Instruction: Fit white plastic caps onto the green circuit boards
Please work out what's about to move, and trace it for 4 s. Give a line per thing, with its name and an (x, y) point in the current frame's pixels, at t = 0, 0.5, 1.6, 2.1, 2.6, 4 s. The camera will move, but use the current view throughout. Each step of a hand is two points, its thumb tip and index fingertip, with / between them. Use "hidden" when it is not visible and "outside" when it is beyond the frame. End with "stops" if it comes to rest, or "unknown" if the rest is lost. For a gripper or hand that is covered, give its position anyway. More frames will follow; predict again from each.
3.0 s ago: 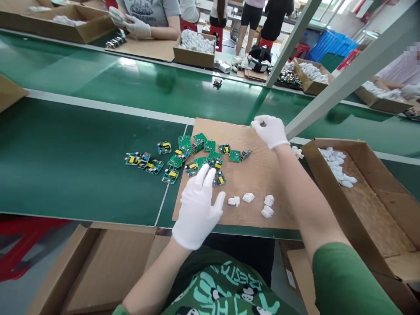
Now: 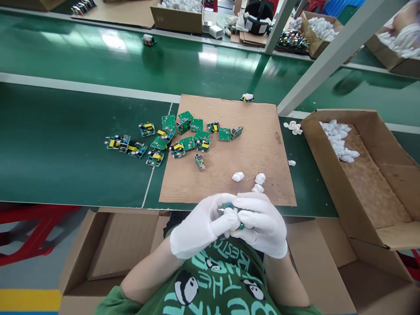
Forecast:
green circuit board with yellow component: (233, 218) (226, 216) (230, 231) (222, 227) hidden hidden
white plastic cap: (230, 214) (231, 222) (227, 224) (226, 229) (227, 232) hidden
left hand: (244, 213)/(245, 214) (247, 233)/(246, 223) (240, 225)/(236, 229) (234, 242)/(232, 240) (228, 214)/(236, 228) (197, 174)/(191, 155)
right hand: (233, 228)/(239, 215) (232, 235)/(226, 221) (231, 245)/(232, 217) (228, 241)/(223, 217) (233, 242)/(227, 229) (255, 76)/(252, 80)

